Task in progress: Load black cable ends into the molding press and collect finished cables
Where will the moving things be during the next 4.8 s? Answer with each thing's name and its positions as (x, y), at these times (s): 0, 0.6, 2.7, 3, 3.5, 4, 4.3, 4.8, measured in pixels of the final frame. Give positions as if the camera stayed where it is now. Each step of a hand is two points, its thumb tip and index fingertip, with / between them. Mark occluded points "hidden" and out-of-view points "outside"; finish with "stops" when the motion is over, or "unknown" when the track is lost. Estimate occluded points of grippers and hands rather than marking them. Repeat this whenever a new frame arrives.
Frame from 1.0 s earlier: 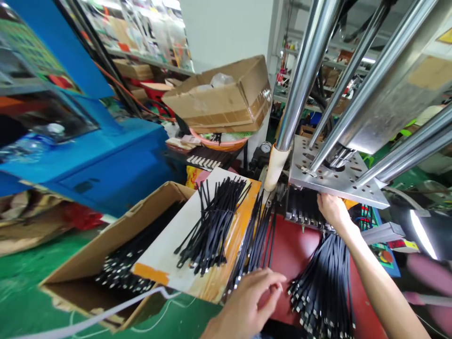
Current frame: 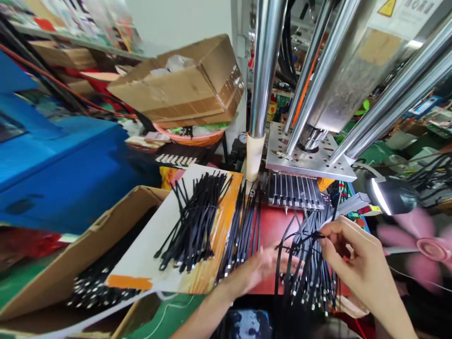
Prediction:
bunch of molded black cables: (300, 247) (294, 244) (210, 237) (195, 216) (202, 213) (202, 213) (202, 213) hidden
pair of flat black cables: hidden hidden hidden hidden (253, 261) (268, 255) (279, 268) (283, 257)
right hand: (324, 236)/(324, 241) (322, 227)/(319, 229) (219, 218)/(211, 217) (211, 196)/(219, 198) (262, 267)/(263, 272) (292, 249)/(295, 263) (282, 302)/(296, 324) (281, 253)/(285, 270)

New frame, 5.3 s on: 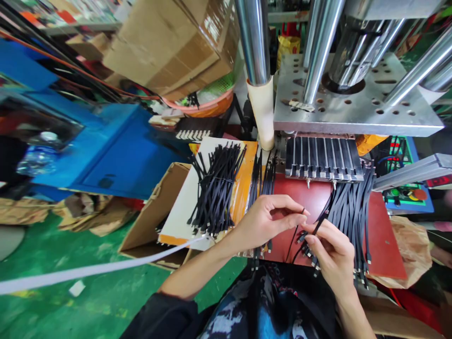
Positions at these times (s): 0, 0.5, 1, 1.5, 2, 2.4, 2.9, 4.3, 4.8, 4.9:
pair of flat black cables: (307, 231) (281, 207) (285, 148) (289, 149) (294, 152) (296, 158) (298, 154) stops
pair of flat black cables: hidden hidden hidden hidden hidden hidden (261, 203) (309, 233) (307, 229) (305, 227)
left hand: (307, 218)/(309, 219) (293, 173)/(290, 176) (287, 157)/(293, 144) (294, 183)/(300, 169) (301, 171)/(301, 150) (302, 137)/(299, 136) (269, 206)/(266, 213) (313, 225)/(315, 220) (315, 219)/(311, 218) (315, 214)/(309, 215)
right hand: (306, 235)/(298, 230) (280, 235)/(288, 247) (292, 145)/(300, 153) (295, 144)/(299, 146) (314, 155)/(302, 145) (307, 132)/(300, 128) (333, 225)/(340, 234) (307, 240)/(306, 252) (304, 231)/(304, 238) (301, 225)/(305, 240)

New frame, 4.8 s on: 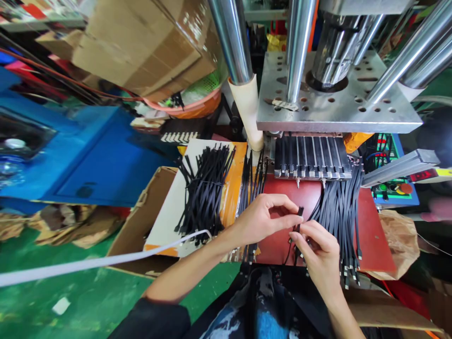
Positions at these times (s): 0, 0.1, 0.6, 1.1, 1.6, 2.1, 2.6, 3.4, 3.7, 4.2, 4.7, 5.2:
pair of flat black cables: (296, 231) (293, 229) (303, 186) (302, 153) (303, 152) (299, 157) (300, 152) stops
pair of flat black cables: hidden hidden hidden hidden hidden hidden (330, 223) (302, 226) (309, 243) (318, 241) (315, 230) (302, 210)
left hand: (303, 221)/(299, 220) (303, 216)/(297, 217) (292, 146)/(291, 148) (292, 180)/(300, 171) (303, 187)/(304, 166) (300, 140)/(298, 142) (259, 206)/(255, 214) (309, 234)/(301, 245) (319, 232)/(315, 246) (302, 271)/(295, 270) (321, 224)/(320, 228) (318, 165)/(313, 172)
right hand: (293, 233)/(294, 240) (290, 227)/(295, 242) (302, 195)/(313, 207) (297, 144)/(302, 151) (316, 162)/(304, 153) (310, 129)/(301, 125) (326, 221)/(331, 231) (327, 227)/(329, 236) (315, 258)/(319, 272) (312, 234)/(309, 245) (311, 239)/(306, 236) (296, 239)/(303, 253)

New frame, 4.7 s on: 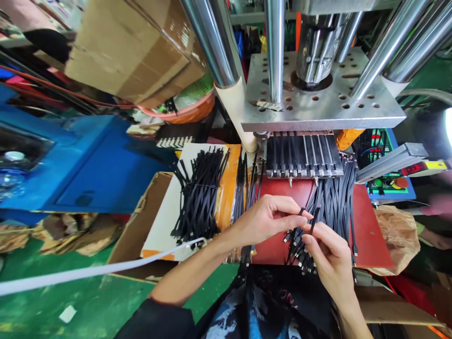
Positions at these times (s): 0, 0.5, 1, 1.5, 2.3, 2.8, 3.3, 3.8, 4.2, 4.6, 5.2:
pair of flat black cables: (305, 229) (294, 209) (312, 153) (313, 153) (311, 158) (307, 152) stops
pair of flat black cables: hidden hidden hidden hidden hidden (328, 221) (304, 240) (313, 247) (321, 228) (319, 226) (330, 228)
left hand: (309, 223)/(310, 227) (308, 164)/(303, 171) (305, 176)/(311, 165) (312, 187)/(314, 169) (307, 142)/(305, 144) (254, 204)/(252, 211) (310, 233)/(306, 236) (308, 267)/(303, 272) (321, 226)/(320, 219) (325, 226)/(325, 228) (324, 213)/(321, 199)
right hand: (304, 238)/(298, 235) (289, 239)/(297, 252) (302, 145)/(310, 153) (315, 146)/(312, 143) (320, 138)/(314, 133) (324, 216)/(331, 224) (306, 255)/(308, 270) (309, 240)/(310, 248) (311, 234)/(306, 244) (313, 229)/(312, 243) (326, 229)/(314, 224)

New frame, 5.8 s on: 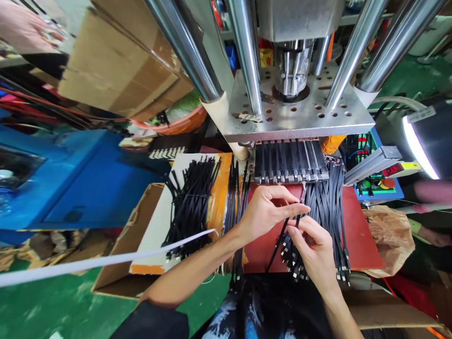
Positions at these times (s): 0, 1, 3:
pair of flat black cables: (288, 229) (313, 159) (311, 161)
left hand: (317, 212)/(303, 213) (305, 194)/(314, 176) (265, 279)/(278, 262)
right hand: (289, 226)/(287, 235) (306, 151)/(309, 156) unknown

